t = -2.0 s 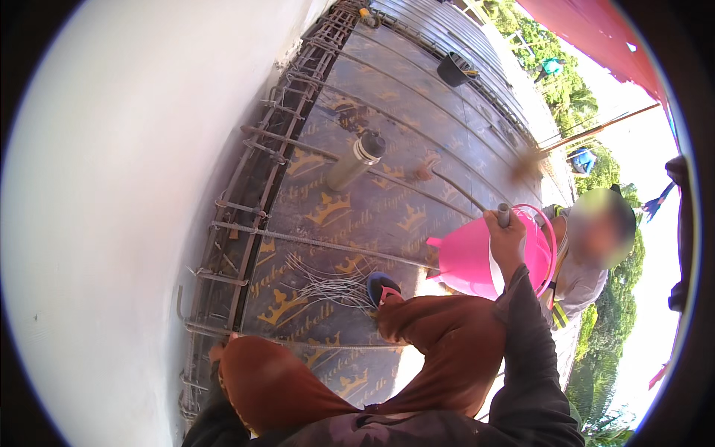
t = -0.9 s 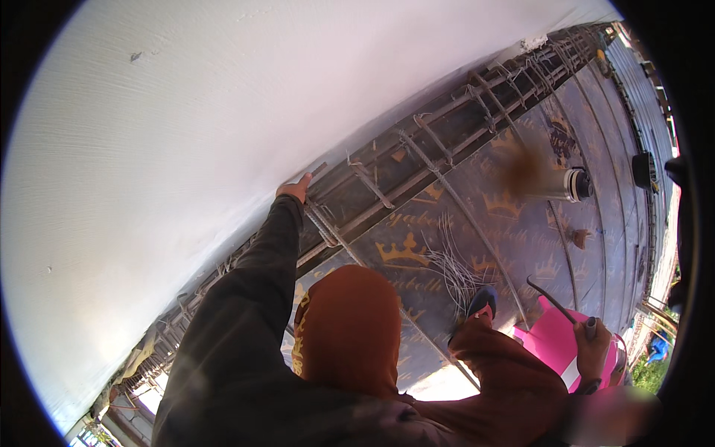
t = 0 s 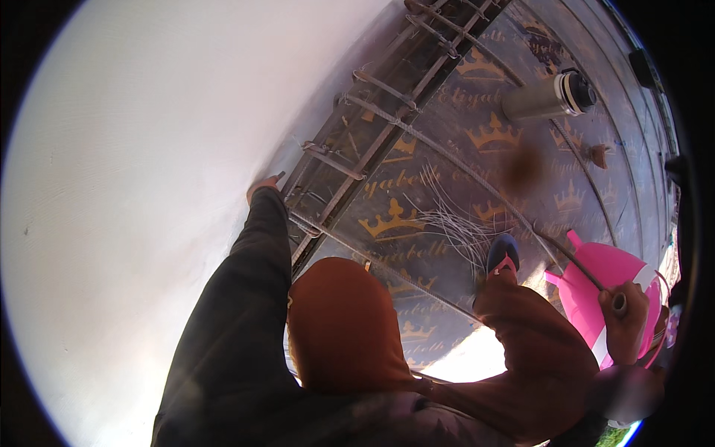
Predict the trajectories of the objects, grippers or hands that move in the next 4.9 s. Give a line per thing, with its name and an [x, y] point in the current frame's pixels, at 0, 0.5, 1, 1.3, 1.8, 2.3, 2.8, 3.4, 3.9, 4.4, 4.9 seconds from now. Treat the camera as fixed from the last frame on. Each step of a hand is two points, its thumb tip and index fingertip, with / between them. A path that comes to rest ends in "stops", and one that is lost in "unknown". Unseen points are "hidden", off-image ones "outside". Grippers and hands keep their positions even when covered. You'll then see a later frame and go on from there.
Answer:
metal rebar tying hook with pipe handle: [575, 261] [575, 272] [576, 275] [574, 278] [564, 284] [560, 274] [552, 246] [545, 249] [547, 256] [550, 275] [567, 294]
long steel rebar with hooked end: [385, 267] [382, 267] [364, 266] [371, 267] [374, 266] [381, 259] [378, 254] [381, 254] [389, 254] [379, 248] [379, 242]
left hand: [278, 181]/[271, 186] [282, 188]/[278, 184] [256, 186]/[254, 181] [276, 193]/[274, 176] [266, 211]/[273, 172] [258, 178]/[280, 173] [273, 173]/[293, 173] [281, 174]/[293, 171] [279, 168]/[290, 180] [280, 169]/[292, 180] [288, 168]/[301, 179]
right hand: [606, 294]/[615, 301] [603, 311]/[609, 316] [596, 309]/[605, 310] [598, 314]/[606, 315] [601, 330]/[604, 323] [600, 308]/[613, 294] [597, 271]/[609, 284] [590, 270]/[601, 285] [592, 281]/[604, 295] [590, 302]/[600, 316] [601, 351]/[604, 361]

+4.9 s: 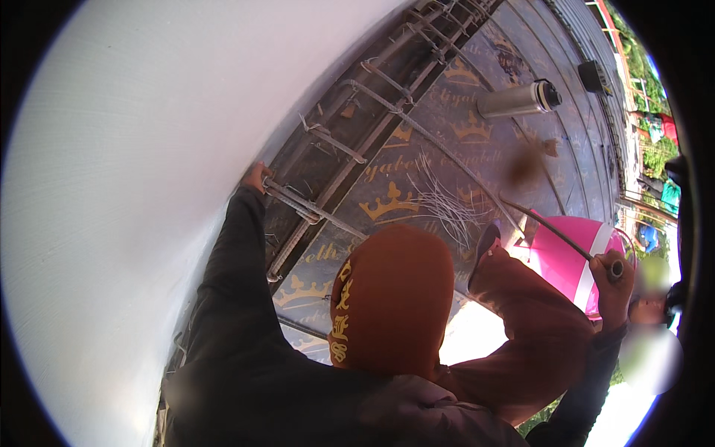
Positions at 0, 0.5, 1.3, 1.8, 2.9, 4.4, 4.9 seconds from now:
metal rebar tying hook with pipe handle: [555, 231] [544, 247] [580, 245] [575, 256] [581, 241] [447, 208] [438, 174]
long steel rebar with hooked end: [355, 232] [342, 228] [422, 274] [417, 268] [412, 266] [343, 242] [343, 242]
left hand: [259, 161]/[270, 174] [235, 162]/[247, 173] [246, 157]/[258, 168] [227, 152]/[241, 162] [240, 158]/[252, 165] [228, 232]/[229, 230] [294, 342]/[295, 346]
right hand: [594, 261]/[599, 268] [580, 275]/[588, 278] [614, 292]/[615, 296] [603, 293]/[604, 301] [614, 291]/[618, 294] [511, 215]/[520, 206] [489, 167]/[498, 165]

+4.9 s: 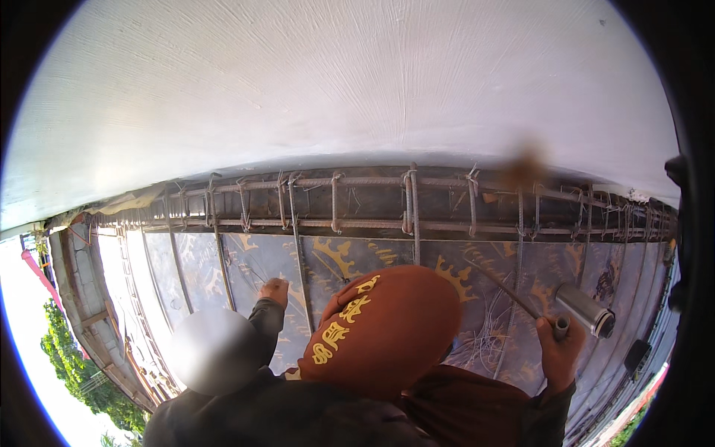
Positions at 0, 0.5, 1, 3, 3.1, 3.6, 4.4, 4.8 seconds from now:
metal rebar tying hook with pipe handle: [513, 295] [521, 286] [533, 289] [465, 302] [466, 299] [477, 309] stops
thin piece of tie wire: hidden hidden hidden hidden [234, 282] [213, 283] [222, 299] hidden
left hand: [284, 280]/[280, 283] [409, 173]/[412, 169] [359, 207]/[359, 207] [236, 296]/[235, 302] [229, 301]/[226, 309] [220, 305]/[217, 303] [214, 299]/[212, 300] [345, 207]/[345, 181]
right hand: [541, 324]/[546, 328] [527, 323]/[537, 320] [534, 324]/[543, 321] [477, 271]/[485, 263] [476, 267]/[484, 257] [479, 275]/[486, 266] [485, 275]/[489, 262] [517, 225]/[521, 205]

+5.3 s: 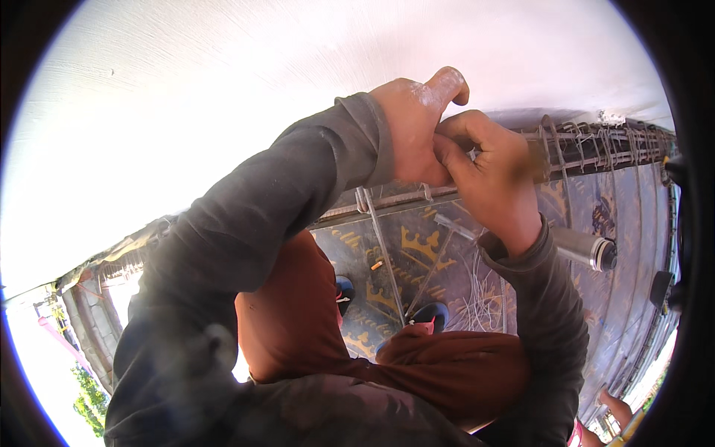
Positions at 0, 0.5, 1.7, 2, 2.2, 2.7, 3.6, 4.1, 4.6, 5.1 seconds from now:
thin piece of tie wire: hidden hidden [474, 139] [487, 151] [494, 154] [496, 143] [389, 243] [371, 253] [353, 242] [349, 243]
left hand: [439, 166]/[452, 103] [453, 168]/[470, 100] [467, 189]/[454, 155] [468, 185]/[464, 175] [465, 178]/[471, 183] [459, 167]/[458, 164] [366, 248]/[368, 249] [353, 262]/[355, 270] [350, 260]/[353, 264] [353, 254]/[356, 258]
right hand: [436, 142]/[445, 133] [447, 134]/[454, 121] [550, 93]/[501, 110] [558, 94]/[513, 124] [560, 90]/[519, 125] [553, 63]/[547, 110] [412, 242]/[412, 241] [387, 243]/[398, 243] [357, 223]/[364, 216] [346, 263]/[350, 253]

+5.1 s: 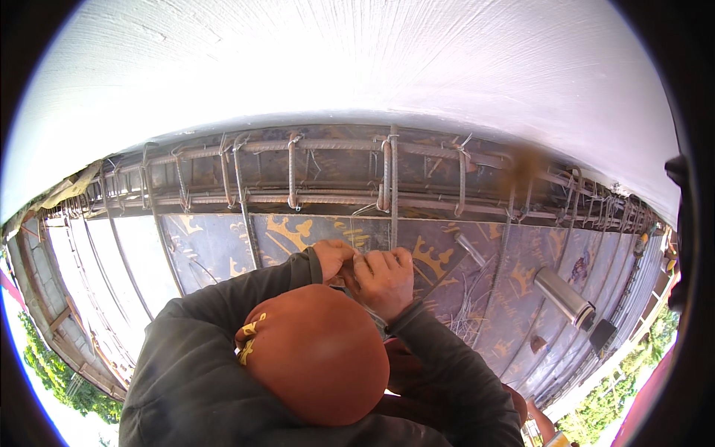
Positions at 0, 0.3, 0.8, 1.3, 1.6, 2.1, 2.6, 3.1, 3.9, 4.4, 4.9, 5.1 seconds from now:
metal rebar tying hook with pipe handle: [447, 274] [447, 274] [447, 274] [447, 274] [447, 274] [447, 274] [447, 274] [447, 274] [447, 274] [431, 288] [457, 283] [454, 270]
thin piece of tie wire: [355, 240] [364, 250] [399, 247] [402, 230] [398, 223] [398, 219] [390, 231] [395, 210] [394, 208] [389, 218] stops
left hand: [354, 252]/[355, 255] [370, 247]/[371, 256] [386, 240]/[391, 255] [384, 228]/[395, 241] [384, 219]/[395, 234] [389, 214]/[405, 230] [388, 228]/[394, 234] [388, 226]/[391, 231] [388, 204]/[394, 213] [382, 208]/[385, 219] [382, 211]/[388, 222] [387, 211]/[392, 223]
right hand: [352, 269]/[360, 260] [377, 268]/[378, 266] [411, 251]/[413, 254] [415, 226]/[420, 231] [410, 224]/[414, 225] [411, 216]/[415, 221] [381, 252]/[384, 245] [403, 188]/[401, 186] [397, 213]/[399, 208] [451, 274]/[448, 269] [491, 323]/[486, 314] [477, 320]/[467, 312]

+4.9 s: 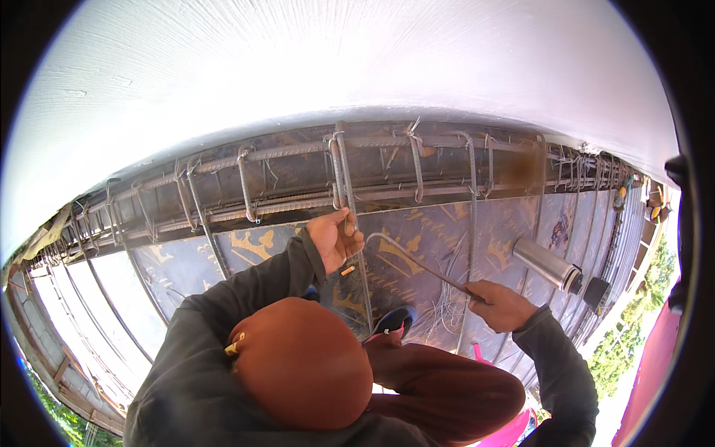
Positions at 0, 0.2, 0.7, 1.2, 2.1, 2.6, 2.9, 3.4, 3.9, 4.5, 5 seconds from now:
metal rebar tying hook with pipe handle: [430, 269] [421, 256] [403, 253] [394, 257] [391, 272] [409, 267] [392, 272] [396, 281] [414, 280] [426, 256] [434, 249]
left hand: [342, 209]/[349, 220] [347, 208]/[353, 220] [347, 209]/[355, 220] [361, 209]/[374, 218] [373, 203]/[382, 220] [378, 204]/[388, 220] [380, 204]/[387, 221] [339, 155]/[340, 144] [359, 119]/[353, 120] [331, 172]/[353, 125] [322, 161]/[345, 132]
right hand: [473, 304]/[466, 296] [456, 304]/[445, 297] [439, 296]/[431, 276] [441, 300]/[427, 284] [440, 323]/[431, 315] [473, 292]/[489, 276] [436, 331]/[439, 308] [435, 325]/[434, 303] [437, 323]/[436, 301] [459, 306]/[456, 285] [462, 306]/[458, 285]

